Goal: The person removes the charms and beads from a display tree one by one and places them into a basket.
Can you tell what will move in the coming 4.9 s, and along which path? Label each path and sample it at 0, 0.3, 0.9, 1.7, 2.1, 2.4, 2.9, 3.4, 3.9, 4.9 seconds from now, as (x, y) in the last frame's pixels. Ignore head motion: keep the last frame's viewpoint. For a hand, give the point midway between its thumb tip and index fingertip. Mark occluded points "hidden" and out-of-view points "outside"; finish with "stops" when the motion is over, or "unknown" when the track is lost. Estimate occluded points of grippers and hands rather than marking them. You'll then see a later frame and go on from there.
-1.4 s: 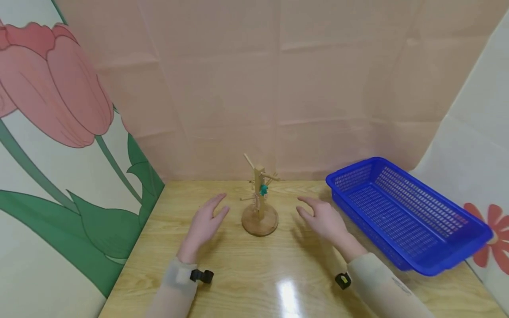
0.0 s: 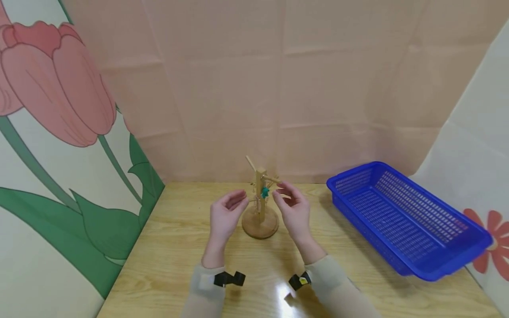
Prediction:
green charm keychain: (265, 192) (265, 192) (265, 192) hidden hidden hidden hidden hidden hidden (286, 195)
right hand: (286, 188) (284, 187) (278, 182) (273, 179) (271, 179) (271, 178) (275, 179) (279, 180) (284, 183) (294, 192)

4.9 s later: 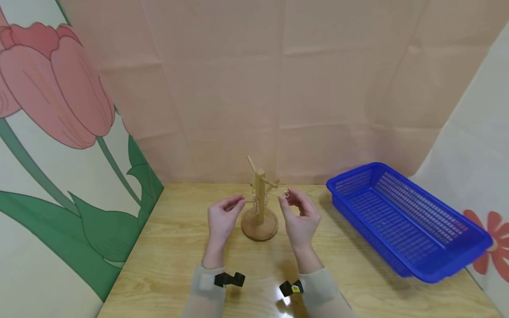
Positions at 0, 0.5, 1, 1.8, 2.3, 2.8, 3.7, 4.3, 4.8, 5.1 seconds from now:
green charm keychain: (285, 197) (289, 202) (310, 197) (353, 181) (371, 181) (377, 185) (378, 197) (376, 204) (380, 207) (378, 210)
right hand: (294, 194) (300, 196) (321, 186) (370, 164) (385, 165) (390, 172) (389, 183) (388, 194) (389, 197) (389, 203)

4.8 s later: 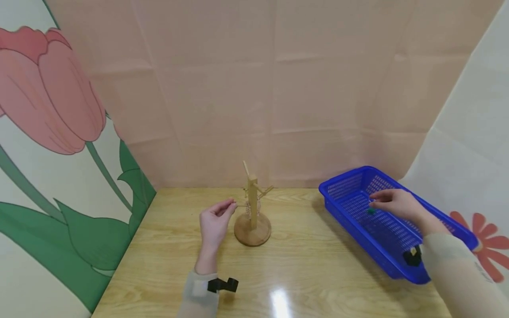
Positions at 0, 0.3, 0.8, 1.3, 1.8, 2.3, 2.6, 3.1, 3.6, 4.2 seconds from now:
right hand: (380, 201) (380, 207) (378, 211) (377, 209) (378, 208) (378, 207) (379, 205) (374, 197) (360, 190) (314, 195)

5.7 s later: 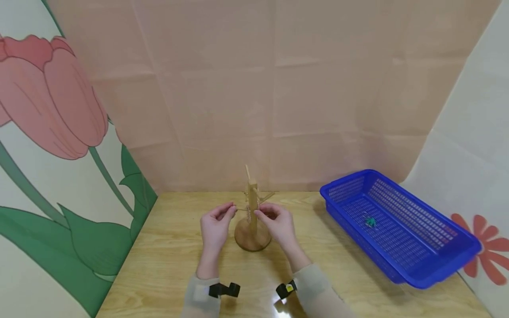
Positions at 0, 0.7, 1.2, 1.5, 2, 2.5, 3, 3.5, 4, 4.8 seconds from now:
pale bead bracelet: (258, 205) (259, 203) (260, 203) (262, 208) (264, 208) (269, 205) (274, 202) (278, 200) (282, 198) (291, 194)
right hand: (266, 210) (267, 209) (268, 208) (272, 204) (274, 205) (280, 200) (284, 195) (289, 193) (293, 192) (302, 188)

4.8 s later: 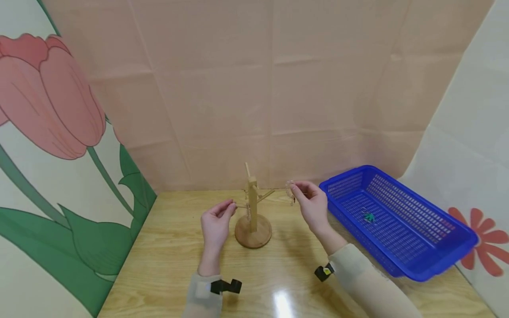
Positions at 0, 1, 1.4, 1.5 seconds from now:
pale bead bracelet: (291, 192) (311, 190) (323, 187) (326, 186)
right hand: (302, 185) (322, 184) (335, 180) (338, 180)

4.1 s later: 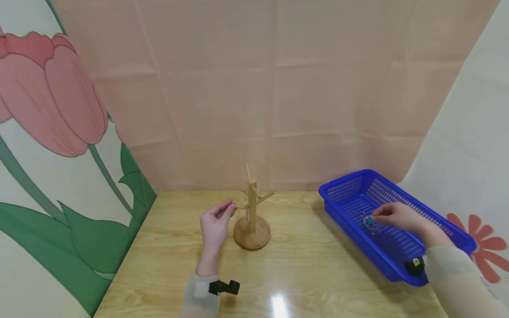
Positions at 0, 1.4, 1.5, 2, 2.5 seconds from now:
pale bead bracelet: (371, 223) (378, 233) stops
right hand: (382, 219) (395, 224) (395, 224) (386, 214) (364, 200)

